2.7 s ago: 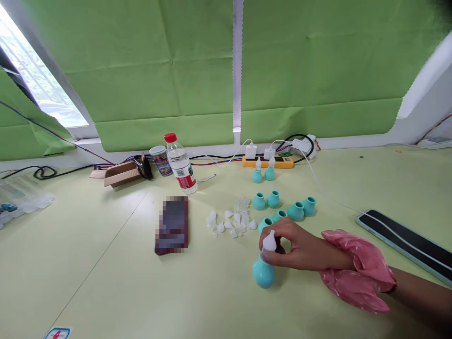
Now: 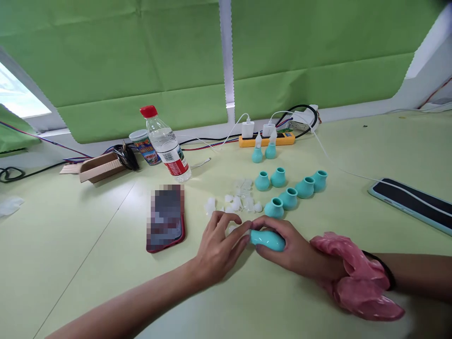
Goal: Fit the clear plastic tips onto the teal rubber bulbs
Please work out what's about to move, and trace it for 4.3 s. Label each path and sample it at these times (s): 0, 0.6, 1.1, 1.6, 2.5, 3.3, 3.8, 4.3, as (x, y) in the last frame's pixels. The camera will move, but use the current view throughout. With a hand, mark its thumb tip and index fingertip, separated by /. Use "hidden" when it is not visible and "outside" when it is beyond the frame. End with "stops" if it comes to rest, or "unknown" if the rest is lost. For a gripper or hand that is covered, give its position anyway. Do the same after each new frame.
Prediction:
teal rubber bulb: (268, 240) (263, 234) (263, 235) (261, 236) (264, 239) (282, 294) (273, 248) (255, 227)
clear plastic collar: hidden (243, 228) (244, 227) (241, 227) (241, 233) (254, 321) hidden hidden
left hand: (245, 238)/(253, 225) (239, 229)/(241, 230) (238, 228)/(240, 226) (236, 231)/(238, 233) (230, 222)/(235, 216) (248, 298)/(248, 315) (236, 236)/(243, 218) (233, 235)/(244, 215)
right hand: (261, 245)/(254, 232) (255, 240)/(257, 230) (254, 239)/(258, 231) (254, 241)/(255, 233) (256, 244)/(254, 231) (289, 332)/(274, 303) (285, 250)/(271, 245) (261, 231)/(262, 230)

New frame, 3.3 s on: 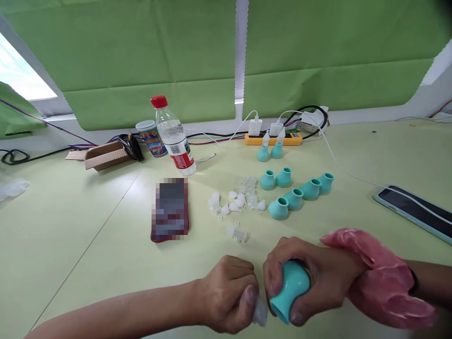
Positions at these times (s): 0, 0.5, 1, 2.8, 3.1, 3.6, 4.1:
teal rubber bulb: (290, 288) (284, 245) (261, 224) (257, 228) stops
teal rubber bulb: (263, 153) (263, 153) (263, 153) (264, 140) (277, 193) (270, 210) (270, 215)
translucent plastic tip: (266, 138) (266, 138) (266, 138) (251, 138) (238, 194) (239, 214) (237, 209)
left hand: (255, 290)/(253, 306) (240, 231)/(248, 214) (237, 230)/(249, 211) (225, 222)/(235, 202) (222, 218)/(223, 199) (232, 218)/(229, 229) (230, 213)/(225, 218)
right hand: (294, 324)/(280, 297) (292, 248)/(279, 241) (267, 228)/(267, 227) (264, 129)/(270, 146) (274, 201)/(266, 189) (259, 217)/(256, 208) (257, 217)/(259, 207)

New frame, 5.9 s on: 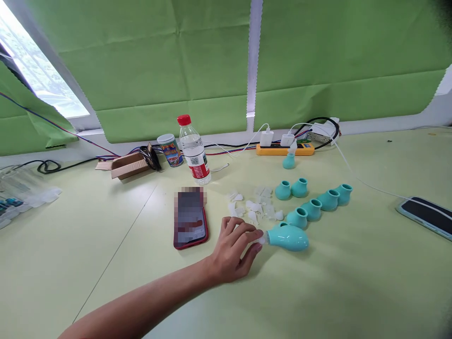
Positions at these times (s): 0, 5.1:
teal rubber bulb: (288, 237) (281, 228)
translucent plastic tip: (261, 238) (255, 229)
left hand: (256, 245)/(263, 239) (252, 237)/(256, 233)

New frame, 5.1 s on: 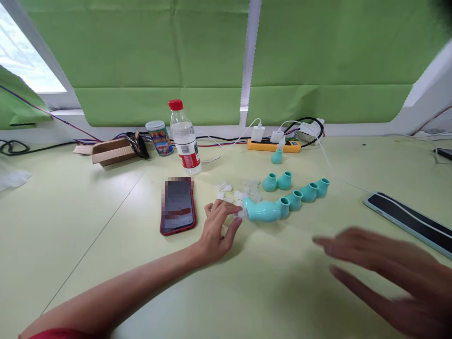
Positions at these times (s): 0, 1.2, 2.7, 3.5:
teal rubber bulb: (264, 212) (264, 229) (265, 234) (270, 238)
translucent plastic tip: (241, 213) (245, 223) (243, 232) (249, 248)
left hand: (237, 220)/(242, 216) (240, 223)/(242, 222) (255, 241)/(240, 229) (260, 257)/(243, 245)
right hand: (336, 272)/(325, 256) (256, 230)/(253, 223) (260, 236)/(253, 231) (265, 246)/(258, 241)

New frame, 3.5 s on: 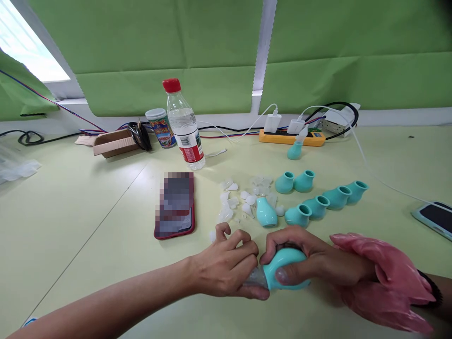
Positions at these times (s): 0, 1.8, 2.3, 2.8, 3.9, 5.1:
teal rubber bulb: (286, 269) (312, 187) (303, 195) (305, 195) (310, 190) (307, 189)
left hand: (271, 297)/(248, 268) (252, 251)/(262, 240) (249, 249)/(258, 237) (250, 249)/(259, 238) (248, 245)/(258, 236) (248, 246)/(261, 238)
right hand: (278, 283)/(269, 269) (299, 188)/(307, 177) (291, 191)/(298, 187) (300, 195)/(294, 191) (298, 183)/(303, 184) (301, 150)/(297, 134)

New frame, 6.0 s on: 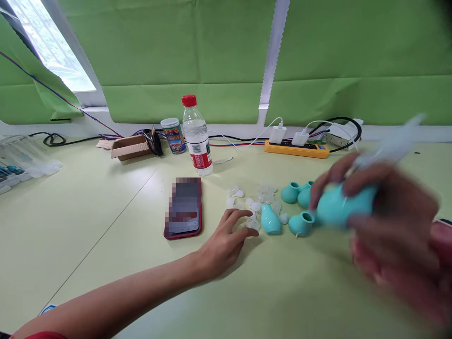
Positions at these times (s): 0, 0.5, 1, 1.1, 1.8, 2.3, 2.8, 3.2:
teal rubber bulb: (344, 205) (281, 273) (282, 254) (281, 251) (282, 247) (280, 246) (278, 253) (276, 254)
translucent plastic tip: (392, 146) (252, 249) (252, 236) (252, 235) (254, 231) (258, 230) stops
left hand: (239, 236)/(259, 238) (244, 246)/(235, 245) (236, 238)/(247, 231) (242, 241)/(248, 233) (247, 233)/(250, 233) (254, 244)/(253, 238) (257, 241)/(258, 248) (255, 236)/(256, 240)
right hand: (327, 217)/(309, 193) (278, 281)/(268, 258) (273, 256)/(264, 239) (271, 255)/(263, 237) (268, 247)/(264, 234) (267, 244)/(263, 228) (267, 240)/(259, 231) (267, 239)/(260, 230)

